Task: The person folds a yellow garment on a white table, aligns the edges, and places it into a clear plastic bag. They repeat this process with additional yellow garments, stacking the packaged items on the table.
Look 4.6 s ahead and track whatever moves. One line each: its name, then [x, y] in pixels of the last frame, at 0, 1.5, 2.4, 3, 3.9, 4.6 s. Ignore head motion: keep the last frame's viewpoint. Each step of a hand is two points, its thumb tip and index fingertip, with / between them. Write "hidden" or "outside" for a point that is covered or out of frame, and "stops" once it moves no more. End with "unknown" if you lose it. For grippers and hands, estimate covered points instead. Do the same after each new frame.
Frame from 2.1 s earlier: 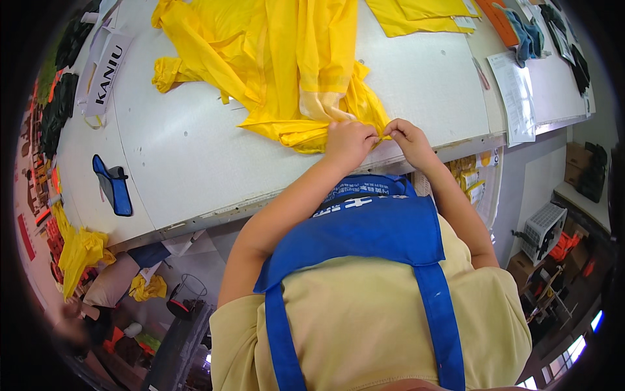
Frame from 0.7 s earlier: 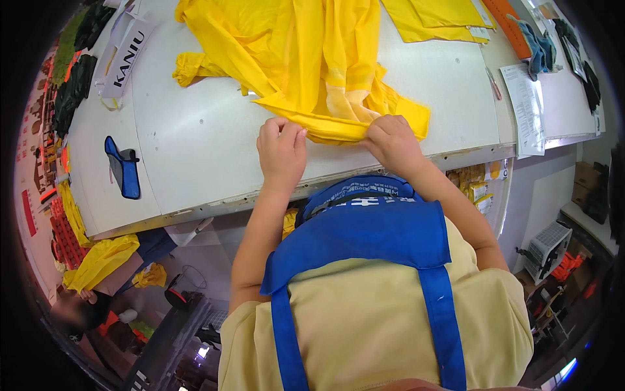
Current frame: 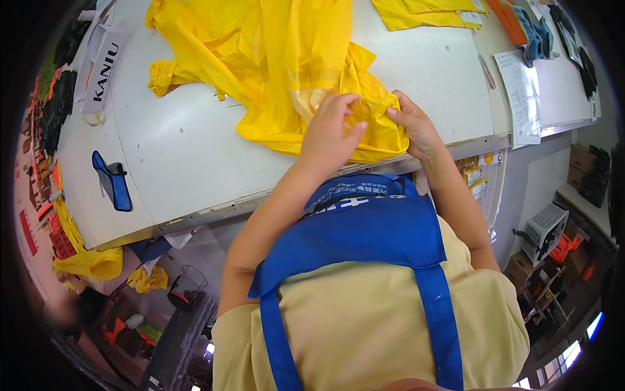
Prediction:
yellow rain jacket: [283, 68] [290, 58] [300, 36] [279, 91] [305, 117] [330, 66]
left hand: [359, 125]/[352, 99] [230, 67]/[198, 82] [181, 109]/[184, 101] [221, 153]/[211, 124] [289, 199]/[290, 189] [208, 203]/[198, 186]
right hand: [387, 107]/[385, 103] [414, 125]/[401, 108] [280, 159]/[265, 148] [301, 136]/[285, 119] [326, 201]/[311, 171] [323, 21]/outside

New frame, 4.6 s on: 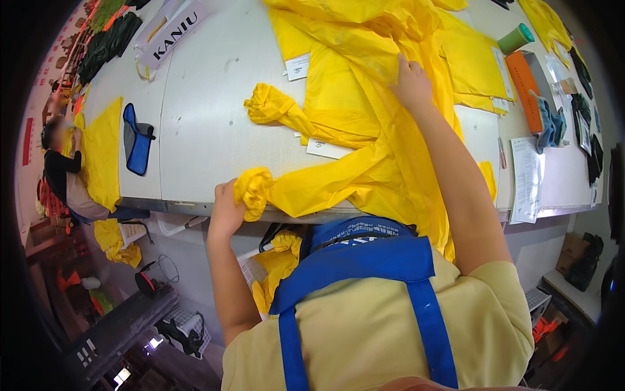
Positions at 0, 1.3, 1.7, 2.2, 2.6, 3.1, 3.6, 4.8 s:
yellow rain jacket: [386, 117] [308, 110] [301, 119] [276, 147] [263, 161] [232, 178] [234, 168] [239, 166]
left hand: [234, 198]/[231, 178] [285, 52]/[270, 42] [214, 81]/[223, 69] [239, 137]/[249, 120] [261, 172]/[262, 156] [284, 190]/[272, 181] [232, 198]/[223, 190] [222, 181]/[210, 176]
right hand: [390, 79]/[403, 60] [321, 154]/[309, 142] [401, 110]/[403, 93] [400, 227]/[383, 216] [260, 134]/[260, 123] [247, 183]/[243, 172] [255, 208]/[255, 201] [266, 174]/[266, 170]

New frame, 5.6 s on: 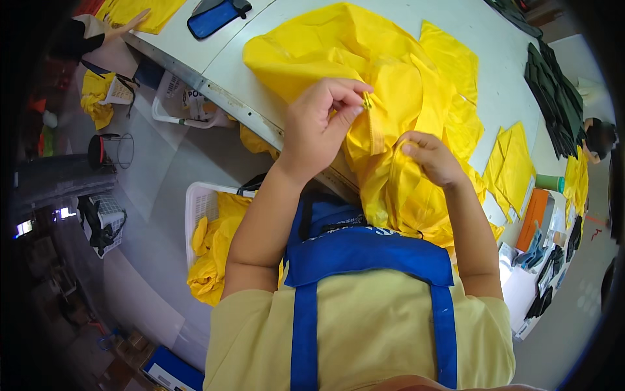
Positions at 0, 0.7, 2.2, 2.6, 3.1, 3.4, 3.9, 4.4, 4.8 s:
yellow rain jacket: [381, 108] [393, 111] [417, 141] [444, 149] [425, 119] [433, 130] [453, 136] [469, 144] [401, 161]
left hand: [359, 105]/[356, 101] [406, 146]/[414, 142] outside outside [411, 10]/outside [422, 32]/[447, 26] [511, 12]/[517, 12] unknown
right hand: [405, 142]/[400, 144] [428, 161]/[436, 138] [467, 233]/[482, 203] [510, 228]/[521, 217] [454, 136]/[469, 130] [440, 86]/[438, 78] [477, 117]/[473, 123] [465, 250]/[464, 255] [440, 255]/[442, 255]

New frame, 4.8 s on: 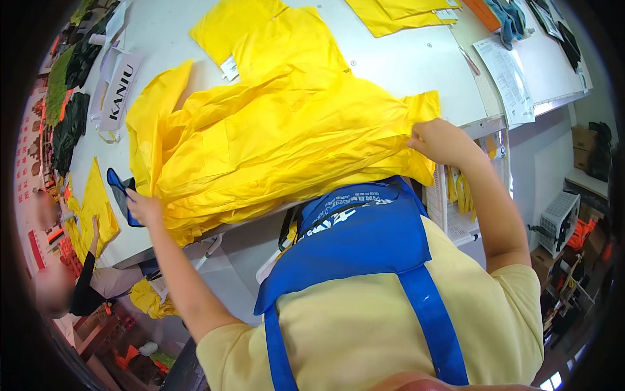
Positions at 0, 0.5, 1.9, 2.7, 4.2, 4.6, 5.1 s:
yellow rain jacket: [283, 142] [280, 148] [283, 140] [282, 139] [279, 150] [260, 158] [235, 193]
left hand: [150, 194]/[130, 189] [333, 157]/[331, 150] [315, 152]/[308, 147] [277, 190]/[271, 192] [285, 193]/[279, 195] [253, 239]/[243, 231] [243, 251]/[234, 250]
right hand: [416, 147]/[420, 141] [400, 132]/[400, 127] [433, 83]/[436, 78] [340, 145]/[343, 140] [342, 141]/[346, 135] [349, 134]/[354, 127] [248, 243]/[233, 245]

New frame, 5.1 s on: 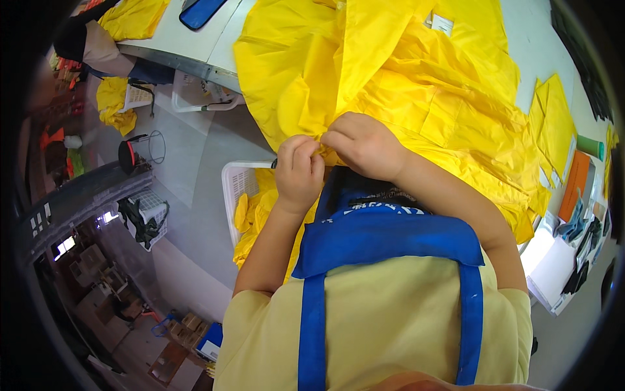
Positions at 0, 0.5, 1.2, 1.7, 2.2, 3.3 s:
yellow rain jacket: [386, 108] [383, 96] [398, 92] [402, 94] [410, 96] [360, 94]
left hand: [315, 151]/[315, 143] [323, 118]/[325, 113] [368, 99]/[361, 97] [362, 125]/[354, 119] [332, 109]/[330, 90] [210, 84]/[203, 80]
right hand: [337, 153]/[326, 139] [346, 164]/[332, 155] [358, 157]/[351, 147] [373, 127]/[379, 123] [430, 95]/[439, 90] [530, 176]/[540, 164]

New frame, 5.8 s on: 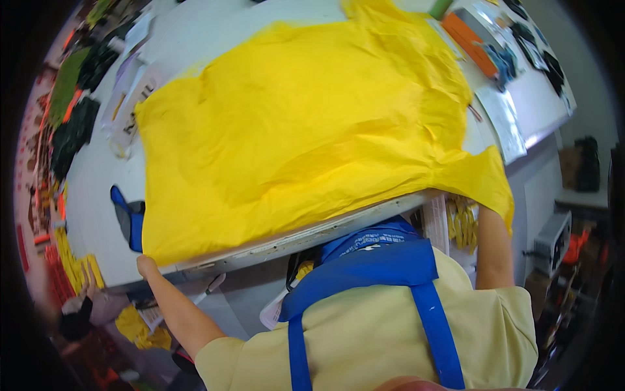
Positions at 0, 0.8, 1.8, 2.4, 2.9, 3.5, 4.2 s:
yellow rain jacket: [308, 132] [350, 128] [340, 133] [334, 145] [324, 158] [332, 152] [344, 137]
small thread snips: [475, 111] [475, 111] hidden hidden [411, 123] hidden hidden
left hand: [151, 252]/[146, 251] [433, 218]/[429, 197] [306, 154]/[280, 146] [361, 142]/[333, 116] [357, 147]/[334, 121] [372, 155]/[380, 148] [305, 189]/[304, 171]
right hand: [505, 158]/[497, 153] [436, 164]/[426, 149] [478, 109]/[479, 101] [421, 124]/[418, 125] [391, 132]/[391, 129] [422, 142]/[407, 134] [414, 143]/[412, 130]

